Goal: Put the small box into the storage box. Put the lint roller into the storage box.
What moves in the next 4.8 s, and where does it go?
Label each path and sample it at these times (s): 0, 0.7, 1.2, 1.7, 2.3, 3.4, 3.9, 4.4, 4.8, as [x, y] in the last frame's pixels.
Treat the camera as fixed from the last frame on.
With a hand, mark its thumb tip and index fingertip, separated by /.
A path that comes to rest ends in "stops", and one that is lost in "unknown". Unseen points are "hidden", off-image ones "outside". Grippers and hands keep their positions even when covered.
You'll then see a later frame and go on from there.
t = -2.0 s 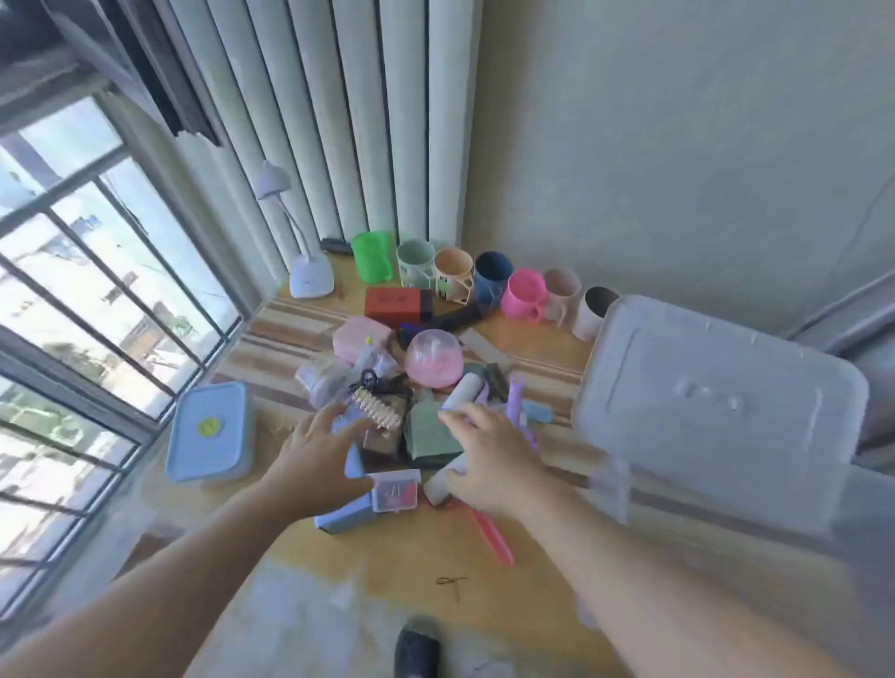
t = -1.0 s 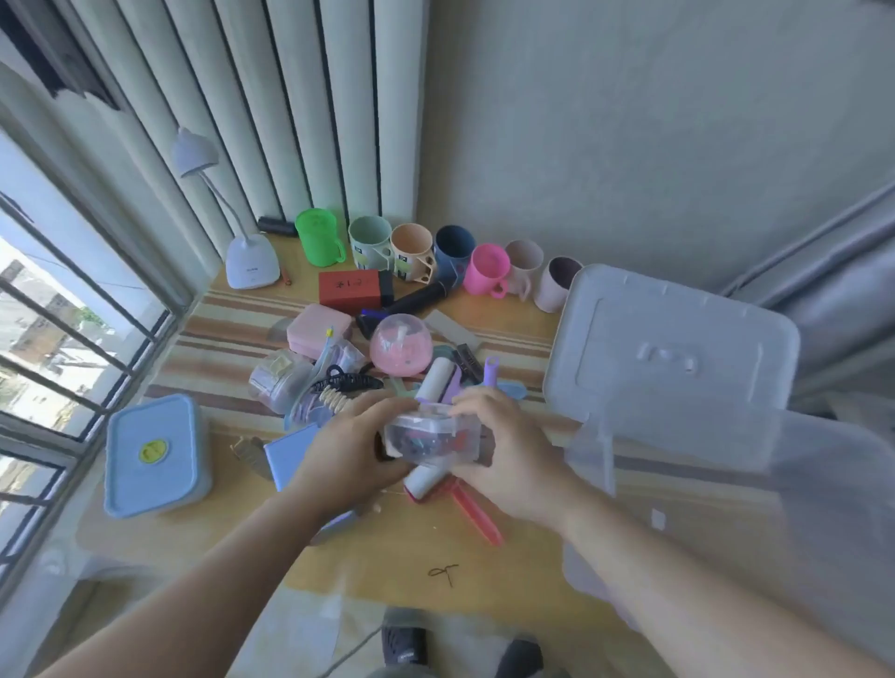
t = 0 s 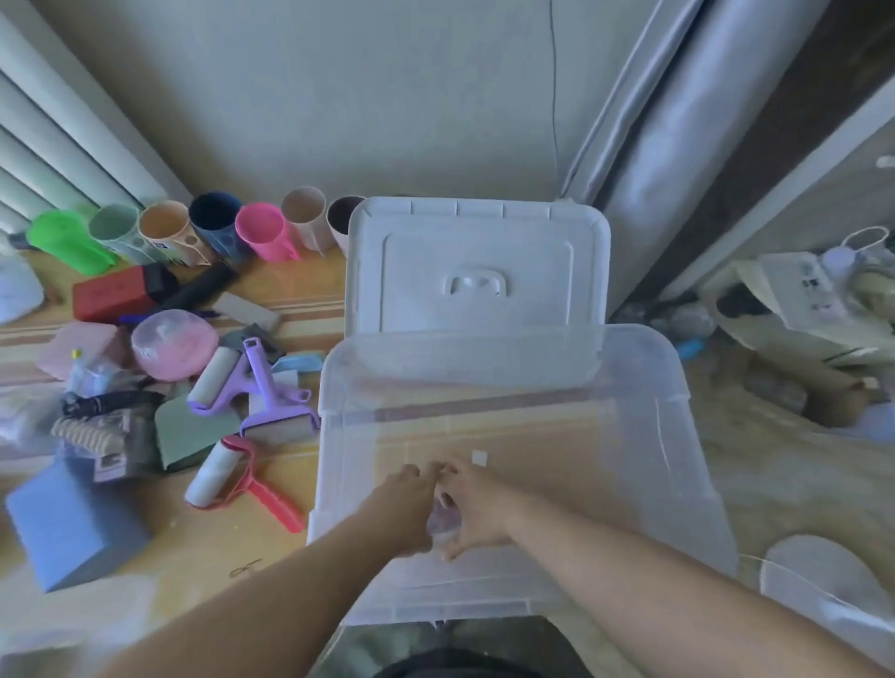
small clear box of colorful pins: [443, 519] [413, 523] stops
red lint roller: [240, 479] [240, 479] [240, 479] [198, 485] [207, 512] [252, 338] [362, 418] [432, 439] [411, 438]
purple lint roller with brownish roll: [274, 408] [274, 408] [274, 408] [275, 453] [274, 484] [450, 404] [402, 452] [426, 460] [426, 460]
left hand: [423, 540]/[437, 466] [330, 383]/[340, 361] [220, 488]/[239, 440] [184, 462]/[202, 418] [204, 514]/[220, 465] [266, 406]/[259, 319] [359, 466]/[365, 366] [431, 494]/[434, 379] [405, 493]/[403, 437]
right hand: [439, 561]/[431, 486] [395, 423]/[398, 430] [240, 410]/[213, 376] [301, 433]/[301, 420] [287, 474]/[280, 454] [483, 420]/[466, 411] [423, 455]/[430, 456] [461, 454]/[468, 451] [438, 434]/[440, 433]

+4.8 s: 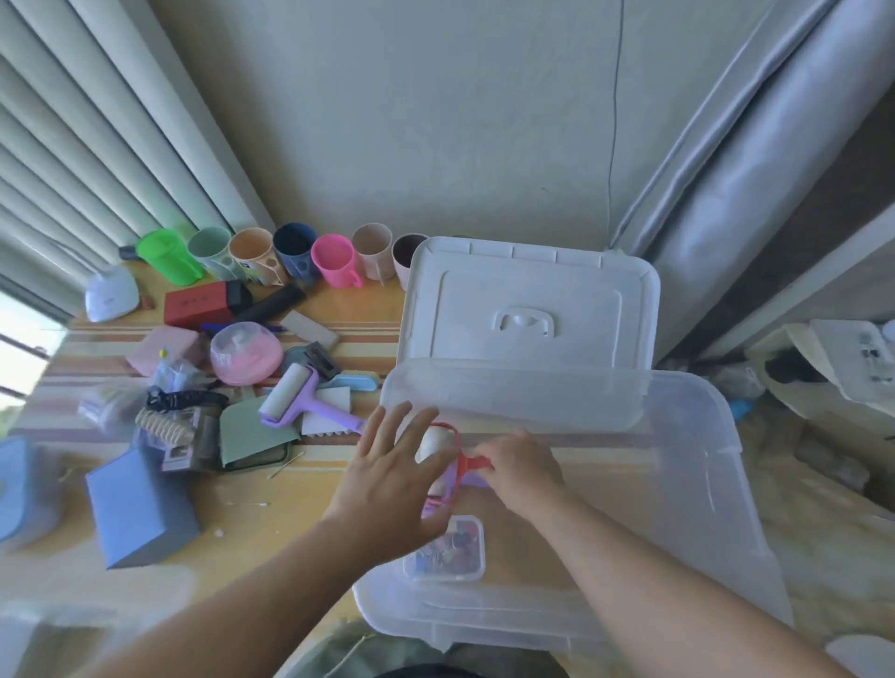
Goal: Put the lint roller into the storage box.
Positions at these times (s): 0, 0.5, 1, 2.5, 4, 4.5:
purple lint roller with white roll: [302, 400] [302, 400] [307, 401] [434, 535] [444, 548] [444, 548]
small green dustpan: [252, 431] [259, 431] [267, 430] [444, 427] [603, 484] [599, 479]
left hand: [450, 512]/[451, 458] [279, 455]/[280, 414] [230, 454]/[236, 398] [458, 493]/[442, 394] [505, 533]/[517, 488] [443, 471]/[438, 416]
right hand: [479, 462]/[480, 462] [350, 393]/[343, 380] [320, 414]/[320, 401] [491, 532]/[472, 520] [607, 526]/[630, 523] [480, 477]/[483, 421]

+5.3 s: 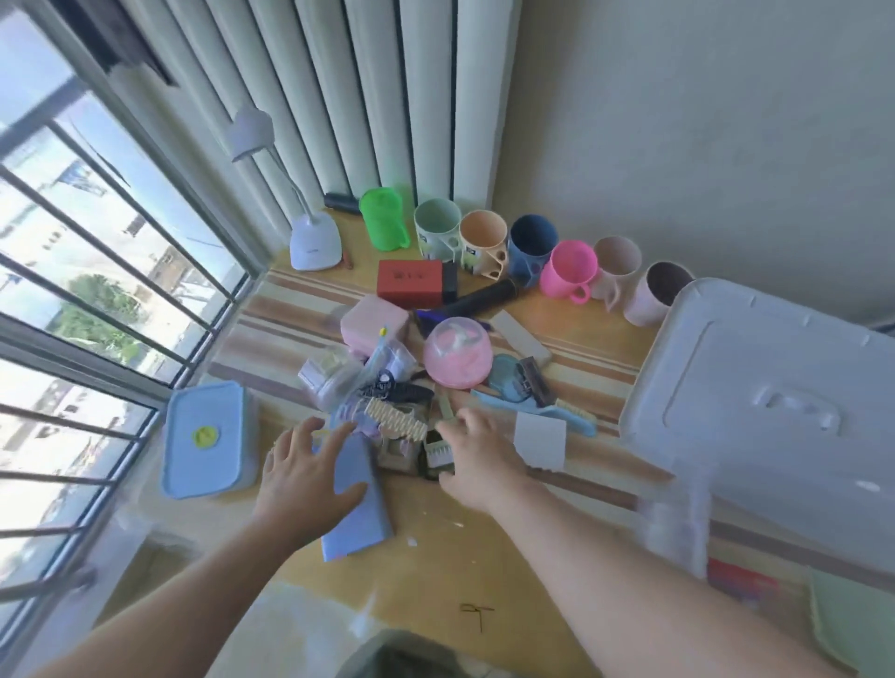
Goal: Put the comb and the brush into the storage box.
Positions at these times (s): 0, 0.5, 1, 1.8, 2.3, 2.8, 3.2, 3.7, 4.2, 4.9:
small green brush with white bristles: [442, 446] [453, 465] [519, 455] [888, 667] [837, 597] [844, 590] stops
cream comb-toothed hair claw: [396, 419] [396, 419] [418, 417] [867, 655] [824, 646] [833, 651] [746, 573] [714, 538] stops
dark green slotted soap dish: [436, 463] [436, 463] [436, 463] [436, 463] [436, 463] [436, 463] [436, 463] [436, 463] [436, 463] [477, 474]
left hand: [366, 488]/[347, 425] [373, 482]/[352, 404] [427, 437]/[411, 410] outside/[879, 651] outside/[848, 635] outside/[863, 657] [780, 633]/[771, 614] [778, 646]/[785, 600] [525, 488]/[528, 434] [461, 502]/[487, 432]
right hand: [445, 474]/[442, 426] [452, 494]/[451, 431] [514, 490]/[529, 421] outside outside outside/[861, 627] [800, 609]/[792, 580] [767, 603]/[749, 546] [609, 496]/[601, 456] [532, 468]/[524, 423]

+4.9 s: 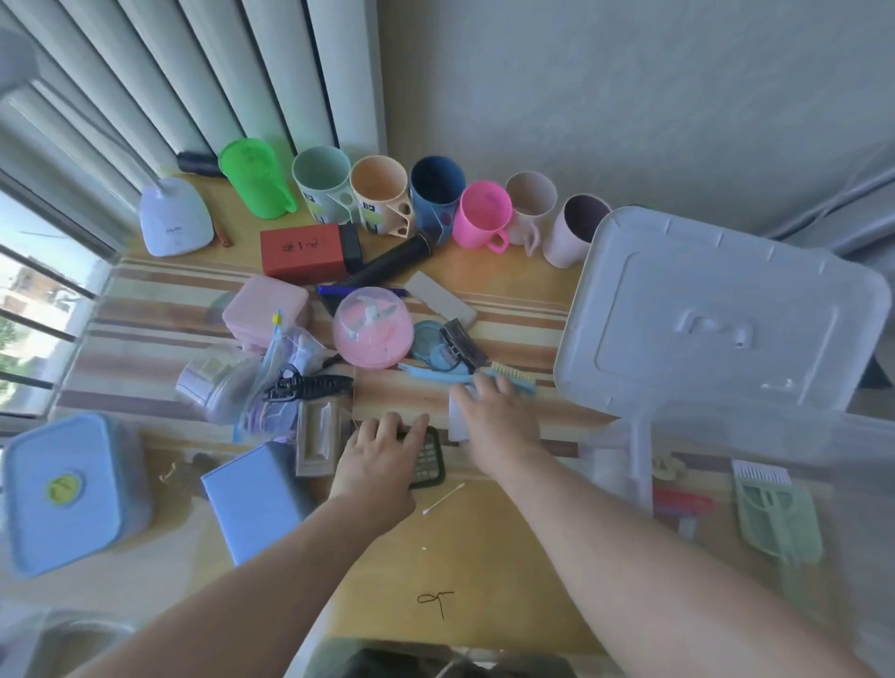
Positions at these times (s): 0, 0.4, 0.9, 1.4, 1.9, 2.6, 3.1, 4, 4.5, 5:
white square mesh holder: [463, 415] [487, 433] [862, 582] [772, 608] [714, 597] [694, 596] stops
dark green slotted soap dish: [417, 457] [417, 445] [801, 516] [811, 556] [747, 552] [717, 553] [724, 488] [721, 494] [724, 481] [724, 481]
left hand: [403, 493]/[420, 412] [431, 483]/[427, 410] [817, 582]/[790, 546] [815, 623]/[840, 616] [776, 616]/[745, 596] [749, 619]/[739, 572] [722, 589]/[720, 555] [726, 581]/[731, 506] [630, 456]/[626, 398] [277, 489]/[226, 431]
right hand: [474, 439]/[459, 393] [481, 482]/[494, 400] [884, 632]/[890, 542] [831, 650]/[792, 578] [759, 637]/[719, 573] [767, 605]/[746, 512] [725, 526]/[767, 494] [752, 556]/[759, 475] [702, 480]/[693, 423] [338, 457]/[338, 397]

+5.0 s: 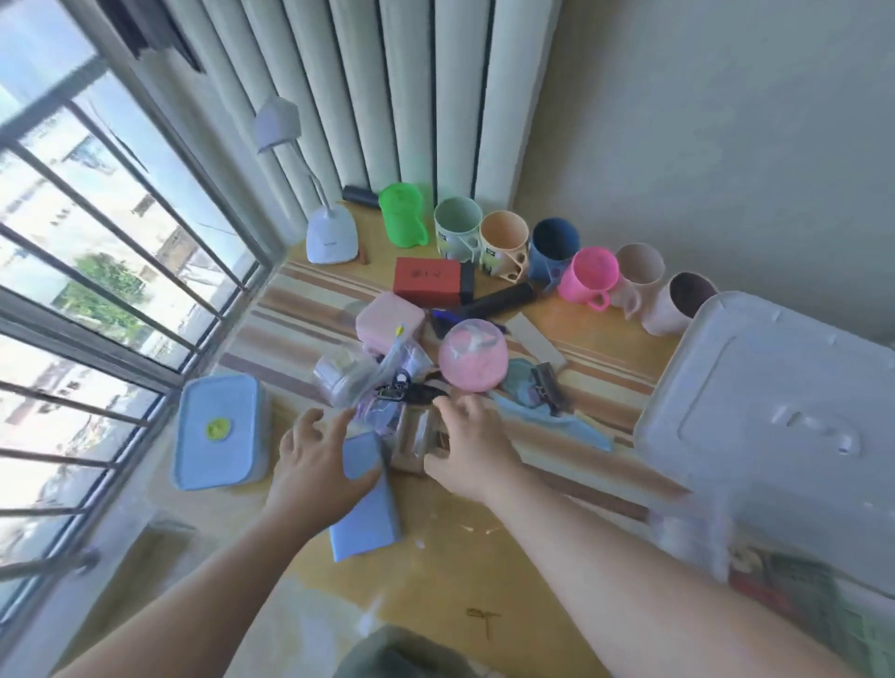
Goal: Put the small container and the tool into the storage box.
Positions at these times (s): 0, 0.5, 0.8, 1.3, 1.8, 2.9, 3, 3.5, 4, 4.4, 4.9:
glass jar with dark lid: [417, 436] [429, 431] [460, 445] [573, 420] outside outside stops
small clear container with pale contents: [344, 373] [344, 373] [353, 365] [481, 373] outside outside outside outside outside stops
left hand: [377, 470]/[346, 413] [354, 417]/[335, 378] [350, 390]/[339, 337] [484, 410]/[471, 342] outside outside outside outside/[866, 676] outside/[863, 632] [628, 539]/[609, 461] [369, 559]/[359, 444]
right hand: [430, 457]/[437, 407] [426, 450]/[428, 435] [458, 472]/[473, 441] [573, 482]/[587, 400] outside outside outside outside outside/[880, 622] [657, 566]/[649, 480] [413, 547]/[415, 468]

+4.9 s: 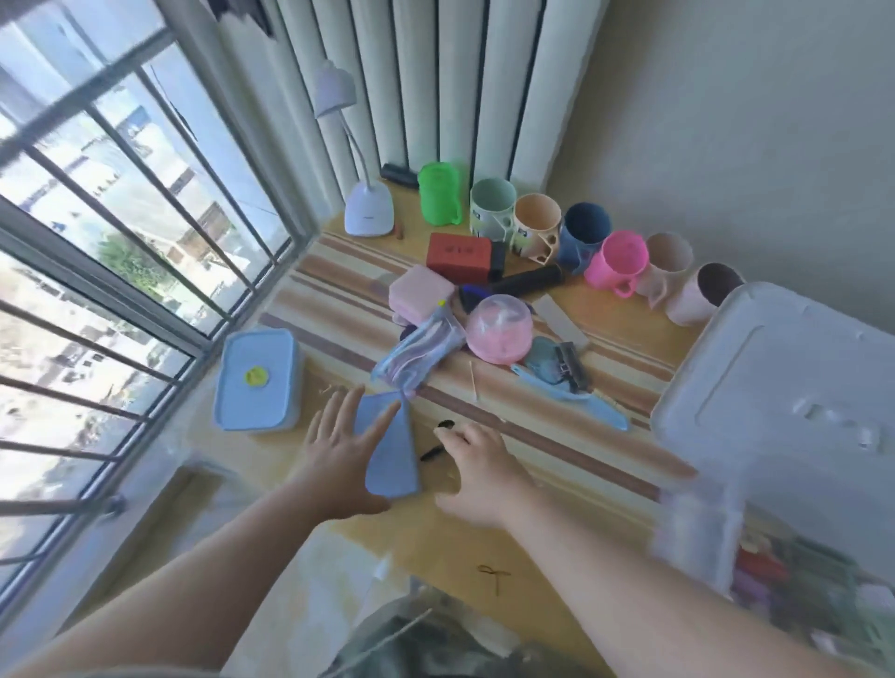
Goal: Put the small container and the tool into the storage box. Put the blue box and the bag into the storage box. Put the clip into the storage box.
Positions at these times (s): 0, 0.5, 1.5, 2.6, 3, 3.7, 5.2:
blue rectangular box: [387, 447] [402, 447] [532, 444] [800, 647] [777, 623] [791, 604] [791, 604]
clear plastic zip bag: [420, 352] [420, 352] [440, 376] [792, 591] [793, 590] outside hidden
left hand: [393, 504]/[391, 396] [395, 504]/[408, 389] [429, 394]/[435, 362] [847, 652]/[829, 550] [854, 660]/[820, 556] outside [433, 464]/[422, 408]
right hand: [435, 496]/[440, 427] [397, 450]/[417, 407] [523, 455]/[557, 407] [837, 657]/[867, 599] [816, 624]/[824, 602] outside [520, 460]/[520, 404]

